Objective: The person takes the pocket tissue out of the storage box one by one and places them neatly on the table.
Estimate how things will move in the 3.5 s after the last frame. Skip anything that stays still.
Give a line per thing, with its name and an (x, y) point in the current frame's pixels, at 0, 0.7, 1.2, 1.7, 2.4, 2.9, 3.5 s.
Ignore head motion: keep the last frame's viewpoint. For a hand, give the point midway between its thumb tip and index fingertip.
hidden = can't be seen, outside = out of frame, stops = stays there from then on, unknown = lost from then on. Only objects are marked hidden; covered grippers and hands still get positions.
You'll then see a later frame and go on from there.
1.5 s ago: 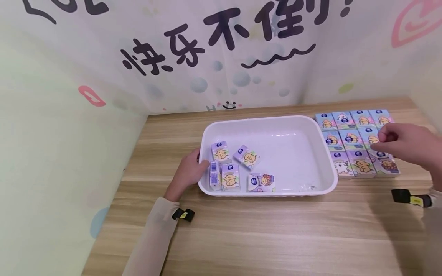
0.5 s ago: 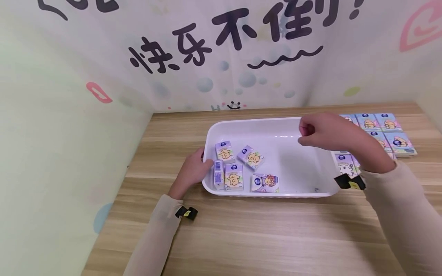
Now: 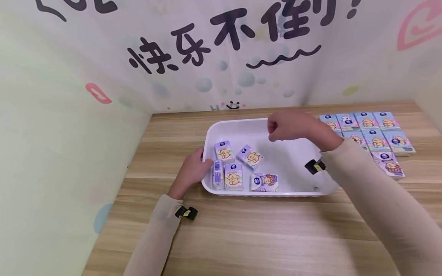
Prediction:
purple tissue pack with yellow puppy: (249, 157) (249, 157) (250, 157) (254, 159) (264, 156) (275, 154) (297, 150)
right hand: (268, 138) (250, 153) (249, 154) (250, 155) (262, 152) (275, 150) (297, 145)

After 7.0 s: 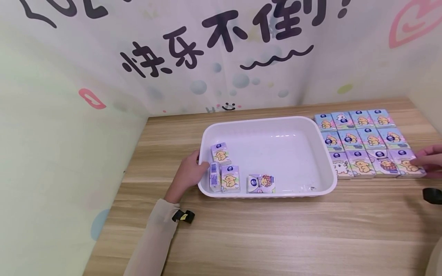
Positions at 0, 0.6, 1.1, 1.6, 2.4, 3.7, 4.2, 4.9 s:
purple tissue pack with basket cartoon: (261, 183) (261, 183) (261, 183) (261, 183) (261, 183) (261, 175) (278, 163) (310, 166)

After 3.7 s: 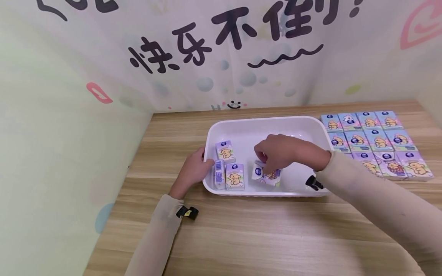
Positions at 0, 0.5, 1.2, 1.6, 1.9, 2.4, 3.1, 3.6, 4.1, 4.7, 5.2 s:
purple tissue pack with basket cartoon: (267, 174) (284, 162) (317, 166) (342, 175) (361, 187) (366, 201) (357, 195) (358, 193) (353, 197) stops
right hand: (263, 169) (281, 159) (317, 163) (341, 171) (359, 180) (364, 194) (357, 191) (357, 191) (354, 172) (316, 147) (282, 148)

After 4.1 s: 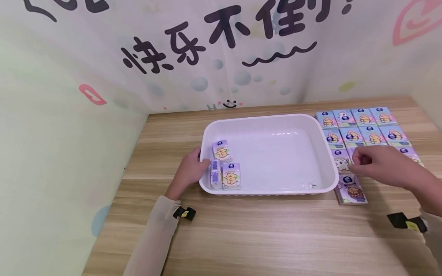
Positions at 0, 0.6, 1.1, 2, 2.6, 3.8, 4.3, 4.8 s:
purple tissue pack with yellow puppy: (231, 176) (231, 176) (231, 176) (231, 176) (233, 177) (254, 165) (261, 161) (274, 159)
right hand: (350, 169) (311, 145) (277, 146) (235, 164) (229, 171) (248, 160) (256, 155) (269, 153)

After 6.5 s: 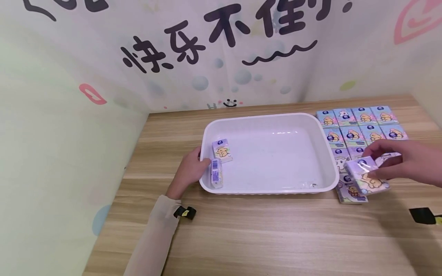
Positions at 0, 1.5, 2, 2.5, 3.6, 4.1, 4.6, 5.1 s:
purple tissue pack with yellow puppy: (367, 176) hidden hidden (368, 186) stops

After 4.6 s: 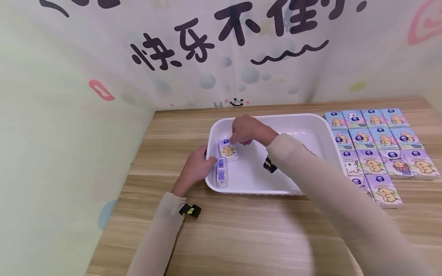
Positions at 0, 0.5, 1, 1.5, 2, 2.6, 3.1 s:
purple tissue pack with yellow puppy: (228, 150) (229, 150) (235, 150) (245, 151) (254, 151) (278, 150) (298, 152)
right hand: (233, 142) (228, 148) (233, 147) (242, 147) (253, 146) (277, 146) (300, 148)

